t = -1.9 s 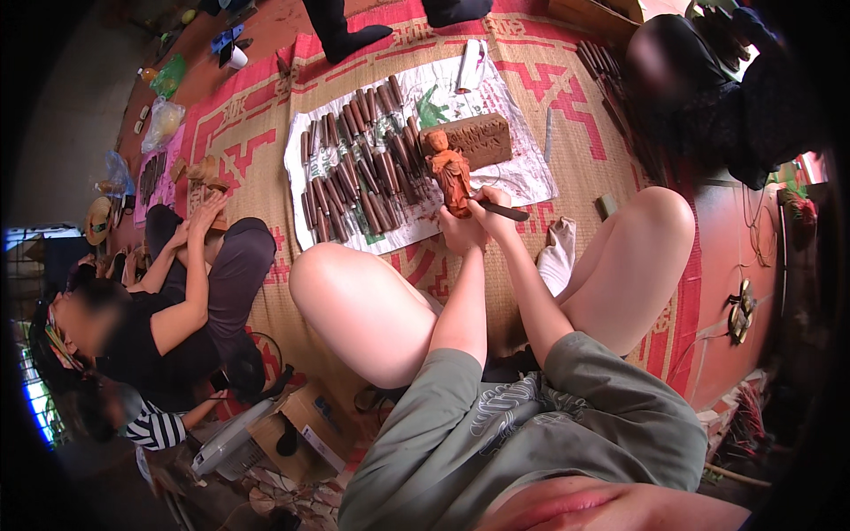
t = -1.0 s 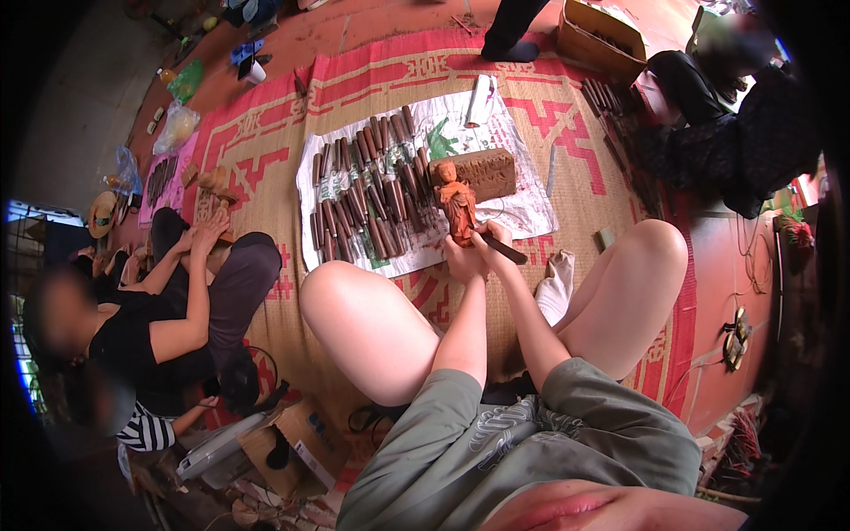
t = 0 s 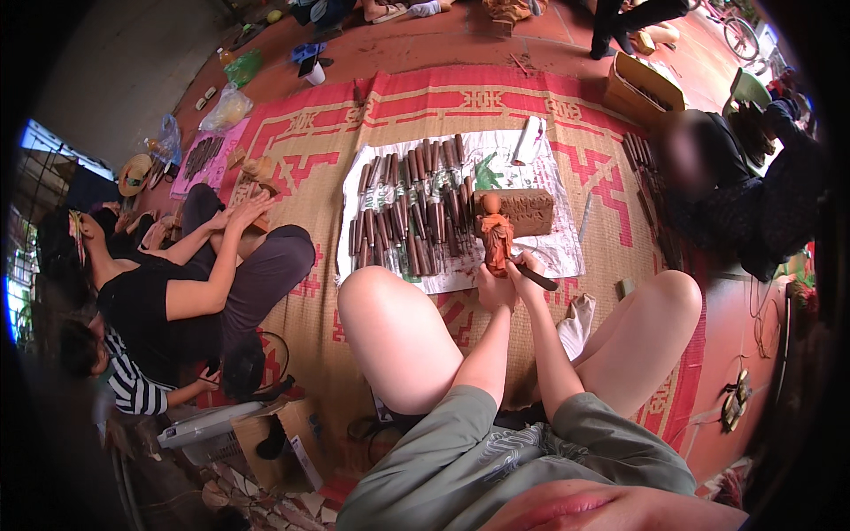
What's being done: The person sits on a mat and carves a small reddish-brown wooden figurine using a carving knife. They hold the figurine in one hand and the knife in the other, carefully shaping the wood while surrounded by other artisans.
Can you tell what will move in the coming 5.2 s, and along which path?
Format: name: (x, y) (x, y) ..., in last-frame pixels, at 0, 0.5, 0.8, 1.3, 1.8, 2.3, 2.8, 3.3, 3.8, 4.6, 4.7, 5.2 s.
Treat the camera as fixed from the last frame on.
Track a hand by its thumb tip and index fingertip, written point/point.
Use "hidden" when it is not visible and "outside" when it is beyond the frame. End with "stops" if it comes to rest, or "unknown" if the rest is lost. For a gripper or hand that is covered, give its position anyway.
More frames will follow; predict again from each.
dark flat carving knife: (534, 276) (535, 273) (531, 273) (519, 268) (525, 270) (520, 274) (523, 270) (536, 277) (532, 270) (534, 277) stops

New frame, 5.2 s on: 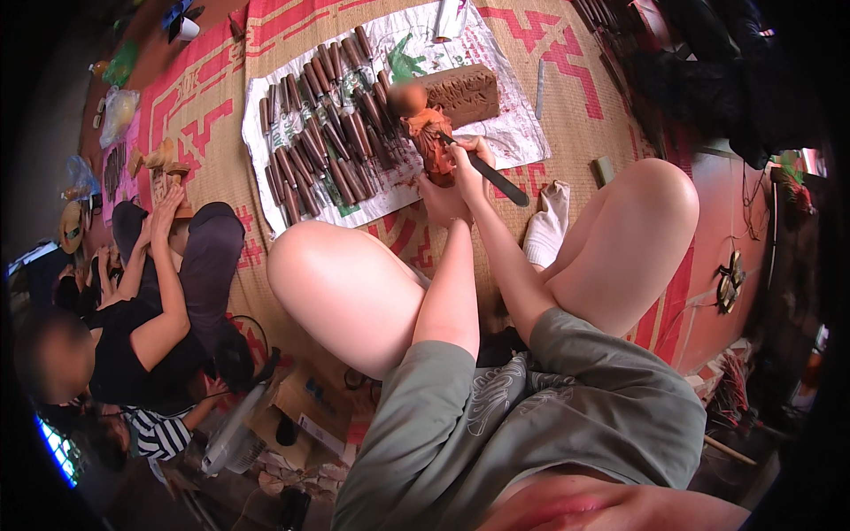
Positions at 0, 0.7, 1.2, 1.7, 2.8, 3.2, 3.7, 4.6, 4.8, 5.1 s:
reddish-brown wooden figurine: (428, 134) (425, 135) (427, 134) (430, 136) (432, 113) (429, 115) (432, 131) stops
dark flat carving knife: (491, 175) (498, 179) (499, 177) (508, 178) (540, 179) (541, 172) (500, 176) (491, 180) stops
left hand: (459, 167)/(428, 172) (456, 168)/(427, 174) (458, 166)/(427, 174) (460, 162)/(414, 158) (460, 131)/(430, 119) (465, 135)/(425, 124) (470, 166)/(427, 165) (461, 169)/(428, 169) stops
right hand: (454, 145)/(461, 152) (459, 148)/(466, 154) (459, 147)/(466, 153) (472, 149)/(477, 155) (482, 158)/(487, 159) (488, 148)/(494, 147) (463, 166)/(472, 172) (451, 168)/(464, 171) (448, 164)/(458, 164) (448, 162)/(458, 161)

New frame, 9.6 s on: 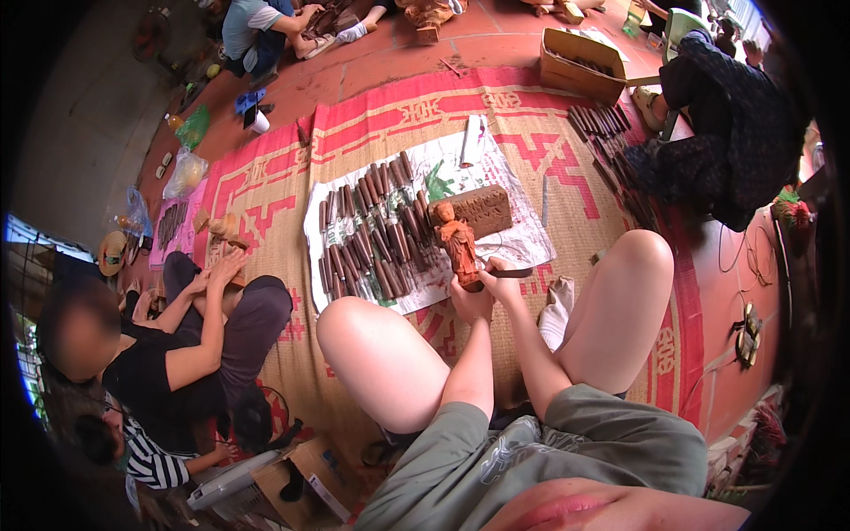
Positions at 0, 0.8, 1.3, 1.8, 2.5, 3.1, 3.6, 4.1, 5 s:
reddish-brown wooden figurine: (456, 244) (452, 247) (456, 246) (469, 257) stops
dark flat carving knife: (509, 273) (503, 273) (501, 262) (508, 188) (468, 181) (477, 174) (465, 176) (466, 166) (533, 150)
left hand: (487, 276)/(457, 277) (482, 277)/(455, 277) (490, 275)/(456, 275) (429, 207)/(438, 195) (429, 173)/(424, 160) (430, 177)/(425, 173) (418, 180)/(415, 180) (402, 178)/(399, 177) (447, 212)/(444, 202)
right hand: (482, 272)/(487, 274) (479, 272)/(485, 274) (486, 264)/(490, 258) (514, 226)/(522, 207) (500, 210)/(504, 196) (507, 179)/(512, 176) (504, 180)/(512, 179) (515, 164)/(514, 153) (483, 178)/(481, 169)

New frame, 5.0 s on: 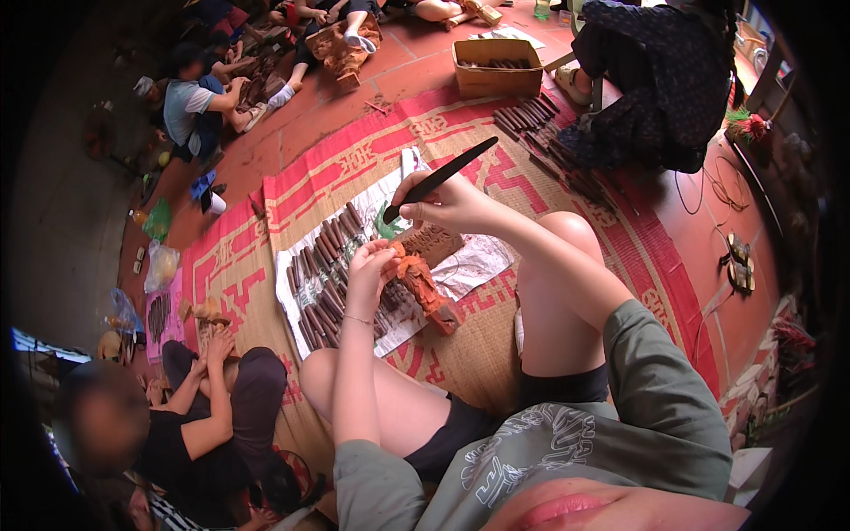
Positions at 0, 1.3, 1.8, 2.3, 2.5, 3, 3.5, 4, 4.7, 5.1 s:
reddish-brown wooden figurine: (421, 285) (413, 271) stops
dark flat carving knife: (442, 174) (447, 289) (459, 289) (462, 294) (462, 296) (459, 305) (460, 303) (460, 296) (457, 293) (456, 304)
left hand: (391, 249)/(388, 241) (434, 297)/(420, 304) (447, 291)/(427, 302) (443, 292)/(423, 302) (443, 293)/(423, 302) stops
right hand: (402, 215)/(399, 207) (416, 295)/(423, 293) (436, 286)/(445, 286) (438, 292)/(445, 290) (438, 293)/(444, 290) (440, 300)/(446, 297) (438, 300)/(447, 296) (436, 294)/(445, 293) (436, 293)/(444, 292) (435, 301)/(444, 300)

